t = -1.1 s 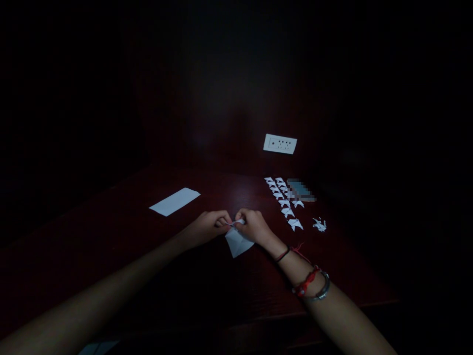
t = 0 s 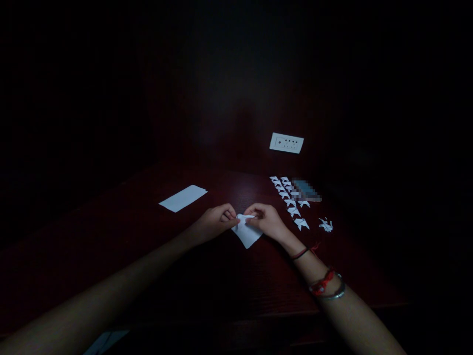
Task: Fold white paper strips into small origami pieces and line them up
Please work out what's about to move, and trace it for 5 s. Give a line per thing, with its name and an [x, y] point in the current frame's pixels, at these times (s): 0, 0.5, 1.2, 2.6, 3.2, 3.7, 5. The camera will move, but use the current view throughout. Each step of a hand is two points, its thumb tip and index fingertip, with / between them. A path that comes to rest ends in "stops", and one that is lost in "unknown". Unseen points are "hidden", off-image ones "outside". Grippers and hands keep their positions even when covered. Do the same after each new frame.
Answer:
left hand: [238, 222]/[235, 220] [237, 213]/[237, 209] [239, 214]/[238, 207] [239, 214]/[238, 211] [239, 217]/[236, 214] stops
right hand: [248, 221]/[245, 216] [248, 213]/[244, 209] [247, 212]/[240, 209] [247, 212]/[245, 215] [245, 214]/[241, 212] [247, 211]/[245, 214] [247, 216]/[241, 216]

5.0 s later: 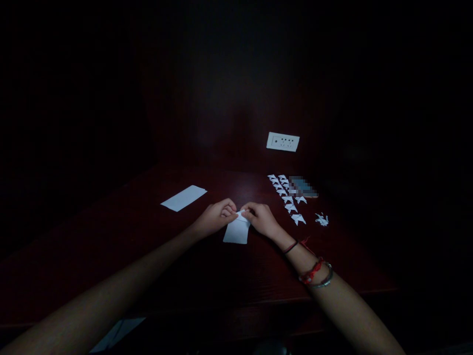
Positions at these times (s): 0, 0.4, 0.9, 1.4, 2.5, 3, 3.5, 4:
white origami paper piece: [237, 229] [233, 226] [237, 230] [237, 227] [237, 219] [238, 225] [241, 228] [237, 230]
left hand: [237, 216]/[236, 213] [235, 214]/[236, 211] [237, 217]/[238, 218] [236, 218]/[236, 218] [234, 209]/[234, 211] [235, 214]/[232, 219] [234, 220]/[228, 224] [234, 223]/[242, 225]
right hand: [244, 214]/[239, 214] [242, 217]/[241, 218] [241, 218]/[241, 220] [242, 214]/[242, 215] [244, 212]/[246, 215] [244, 214]/[242, 215] [245, 218]/[242, 214] [247, 226]/[242, 224]

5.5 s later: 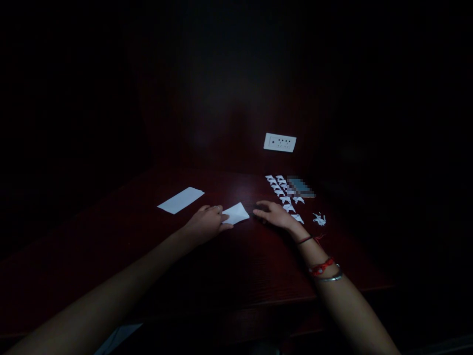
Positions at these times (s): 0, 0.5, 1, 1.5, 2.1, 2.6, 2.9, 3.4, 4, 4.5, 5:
left hand: [233, 225]/[230, 221] [231, 221]/[233, 203] [233, 222]/[236, 212] [238, 225]/[240, 215] [239, 226]/[239, 216] [239, 227]/[237, 214] [239, 227]/[238, 216] [242, 228]/[240, 223] [239, 225]/[234, 203] [239, 226]/[238, 214] [238, 226]/[242, 218]
right hand: [255, 212]/[255, 204] [249, 219]/[248, 203] [250, 216]/[254, 199] [248, 217]/[248, 198] [248, 217]/[246, 199] [248, 216]/[244, 200] [248, 215]/[245, 200] [251, 215]/[245, 208] [245, 220]/[238, 222] [246, 223]/[241, 222] [245, 224]/[241, 221]

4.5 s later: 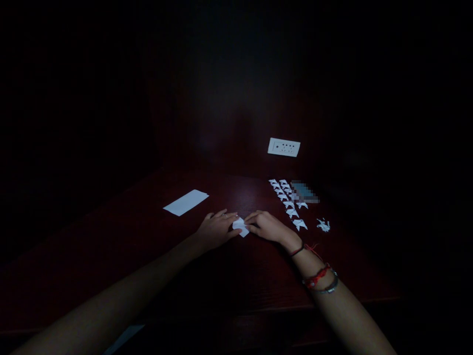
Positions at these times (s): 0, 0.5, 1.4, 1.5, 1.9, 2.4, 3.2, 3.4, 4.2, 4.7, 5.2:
white origami paper piece: [241, 226] [242, 225] [241, 224] [242, 223] [240, 220] [244, 225] [244, 225] [244, 225] [250, 235] [245, 229] [246, 218]
left hand: [242, 230]/[241, 217] [241, 229]/[244, 221] [237, 226]/[235, 212] [236, 226]/[233, 208] [238, 222]/[233, 216] [241, 226]/[246, 216] [242, 227]/[246, 221] [242, 223]/[243, 211] [238, 227]/[241, 226] [242, 229]/[240, 225] [241, 220]/[240, 220]
right hand: [248, 227]/[244, 226] [248, 228]/[244, 224] [253, 227]/[251, 227] [252, 227]/[251, 227] [249, 225]/[244, 219] [249, 219]/[247, 209] [248, 223]/[247, 212] [248, 220]/[252, 217] [254, 226]/[246, 228] [251, 222]/[247, 209] [245, 221]/[244, 208]

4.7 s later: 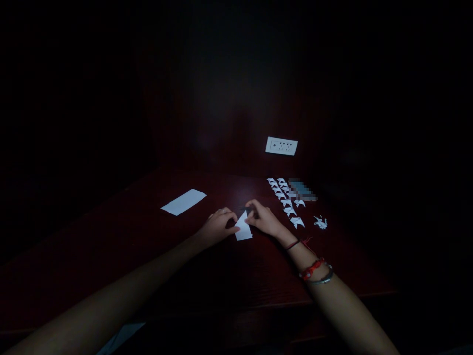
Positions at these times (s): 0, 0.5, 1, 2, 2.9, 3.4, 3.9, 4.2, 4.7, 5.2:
white origami paper piece: [243, 227] [243, 216] [243, 217] [243, 218] [242, 222] [239, 220] [241, 222] [242, 222] [241, 223] [241, 229]
left hand: [240, 228]/[237, 223] [238, 218]/[238, 218] [236, 224]/[234, 219] [238, 221]/[238, 219] [237, 220]/[238, 220] [235, 220]/[234, 214] [236, 220]/[236, 220] [236, 224]/[236, 225] [236, 226]/[237, 215] [239, 219]/[237, 224]
right hand: [249, 220]/[244, 207] [243, 219]/[241, 207] [253, 212]/[247, 208] [252, 214]/[247, 205] [248, 220]/[242, 212] [248, 220]/[241, 214] [248, 220]/[241, 213] [247, 219]/[240, 214] [250, 218]/[240, 216] [244, 221]/[239, 222]

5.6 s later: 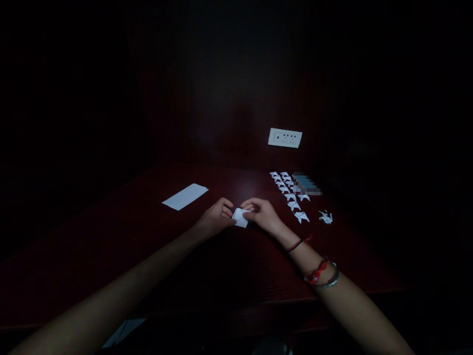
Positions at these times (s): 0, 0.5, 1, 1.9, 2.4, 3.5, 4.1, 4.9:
white origami paper piece: [241, 217] [240, 207] [242, 206] [239, 205] [241, 202] [240, 209] [244, 210] [242, 219]
left hand: [236, 222]/[233, 209] [240, 208]/[239, 207] [237, 204]/[237, 205] [235, 204]/[237, 206] [240, 205]/[243, 203] [239, 206]/[241, 206] [241, 206]/[241, 206] [237, 212]/[236, 211]
right hand: [244, 215]/[241, 208] [245, 206]/[243, 205] [248, 203]/[244, 202] [245, 204]/[241, 203] [248, 201]/[243, 201] [245, 206]/[244, 208] [249, 201]/[246, 205] [245, 210]/[244, 211]

